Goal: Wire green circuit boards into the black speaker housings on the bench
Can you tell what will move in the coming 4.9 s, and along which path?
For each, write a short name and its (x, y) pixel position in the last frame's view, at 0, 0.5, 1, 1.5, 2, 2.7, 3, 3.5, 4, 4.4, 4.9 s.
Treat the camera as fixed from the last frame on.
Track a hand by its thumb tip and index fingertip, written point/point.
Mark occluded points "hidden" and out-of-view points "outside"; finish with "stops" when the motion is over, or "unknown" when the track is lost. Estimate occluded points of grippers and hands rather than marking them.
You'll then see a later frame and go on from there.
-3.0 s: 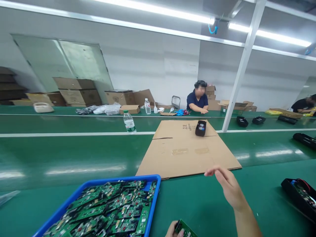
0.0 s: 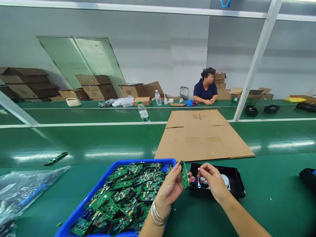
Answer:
green circuit board: (184, 174) (188, 181) (187, 176) (194, 172) (198, 175) (195, 174) (198, 175) (188, 176) (207, 195) (205, 173) (202, 169)
left hand: (184, 165)/(185, 165) (193, 168)/(196, 169) (190, 166)/(194, 168) (192, 172)/(196, 165) (197, 176)/(201, 167) (195, 175)/(197, 167) (197, 176)/(200, 167) (191, 182)/(194, 172) (212, 192)/(207, 187) (206, 172)/(207, 168) (201, 168)/(203, 165)
right hand: (200, 169)/(200, 172) (196, 174)/(196, 178) (195, 175)/(194, 179) (197, 171)/(200, 179) (199, 170)/(202, 177) (198, 172)/(201, 178) (197, 172)/(201, 180) (203, 174)/(198, 177) (218, 179)/(212, 179) (217, 183)/(210, 176) (211, 169)/(210, 169)

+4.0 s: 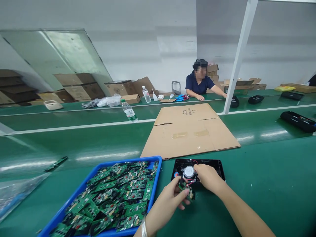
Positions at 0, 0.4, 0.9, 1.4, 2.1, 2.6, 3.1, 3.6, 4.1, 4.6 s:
green circuit board: (186, 190) (186, 168) (183, 164) (184, 163) (186, 164) (186, 165) (183, 162) (182, 163) (183, 164) (186, 166)
left hand: (190, 187)/(188, 181) (188, 167)/(189, 163) (184, 163)/(186, 160) (184, 163)/(186, 162) (185, 164)/(189, 162) (185, 166)/(190, 163) (184, 164)/(187, 161) (184, 164)/(185, 161) (185, 166)/(185, 165) (187, 167)/(188, 166)
right hand: (202, 173)/(197, 173) (202, 176)/(196, 170) (195, 164)/(194, 163) (191, 165)/(192, 169) (192, 166)/(191, 167) (190, 167)/(191, 167) (194, 161)/(194, 157) (196, 167)/(193, 169) (192, 166)/(190, 170) (192, 169)/(191, 173)

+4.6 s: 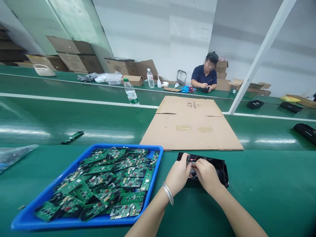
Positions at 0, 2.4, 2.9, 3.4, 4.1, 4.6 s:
green circuit board: (191, 163) (311, 182) stops
right hand: (195, 166)/(193, 170) (241, 207)/(236, 197) unknown

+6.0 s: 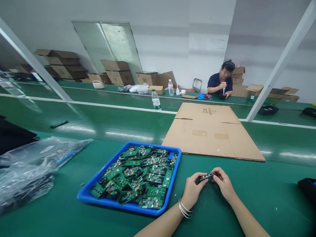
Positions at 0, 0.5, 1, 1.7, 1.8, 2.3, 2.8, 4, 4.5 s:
green circuit board: (206, 176) (207, 174) (205, 172) (207, 170) (206, 172) (172, 175) (161, 170) stops
green circuit board: hidden hidden hidden hidden hidden hidden hidden (164, 192) (175, 207)
left hand: (208, 180)/(208, 176) (206, 177)/(206, 175) (204, 172)/(202, 169) (192, 179)/(194, 175) (174, 182)/(178, 183) (154, 204)/(159, 195) (149, 201)/(147, 190) (159, 196)/(168, 179) unknown
right hand: (212, 174)/(211, 174) (212, 173)/(211, 172) (210, 177)/(211, 169) (212, 172)/(212, 174) (211, 173)/(211, 174) (178, 177)/(176, 172) (154, 196)/(157, 193) (162, 192)/(166, 192) (185, 208)/(181, 207)

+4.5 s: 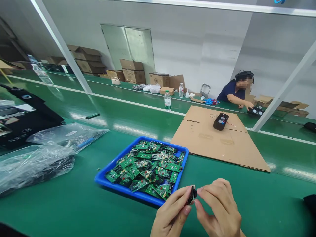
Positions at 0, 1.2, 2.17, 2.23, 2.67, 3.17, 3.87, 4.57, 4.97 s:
green circuit board: (192, 196) (186, 203) hidden hidden hidden (172, 189) (178, 182) (184, 183) (185, 182)
black speaker housing: (221, 121) (221, 121) (220, 120) (220, 120) (215, 130) (212, 143) (225, 184) stops
right hand: (200, 198)/(197, 196) (205, 209)/(197, 200) (218, 130)/(217, 128) (218, 130)/(217, 128) (211, 143)/(214, 142) (224, 146)/(218, 147) (210, 181)/(211, 181) (193, 181)/(190, 183) (193, 178)/(192, 186)

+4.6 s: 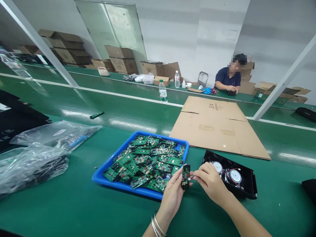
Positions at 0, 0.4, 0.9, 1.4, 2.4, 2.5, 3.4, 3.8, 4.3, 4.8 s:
green circuit board: (186, 176) (187, 177) (186, 181) (188, 181) (210, 181) (217, 172) (215, 163) (216, 165) (220, 167) (220, 167)
left hand: (183, 173)/(184, 167) (188, 180)/(187, 169) (186, 178)/(189, 174) (190, 180)/(190, 173) (215, 186)/(212, 175) (221, 177)/(219, 166) (218, 168)/(218, 158) (220, 170)/(220, 160) (221, 170)/(227, 164) (219, 169)/(226, 166)
right hand: (196, 176)/(193, 177) (195, 172)/(195, 179) (195, 175)/(194, 179) (196, 177)/(193, 178) (238, 179)/(244, 184) (236, 184)/(239, 185) (224, 169)/(221, 171) (221, 172)/(220, 175) (220, 172)/(219, 170) (220, 170)/(218, 171)

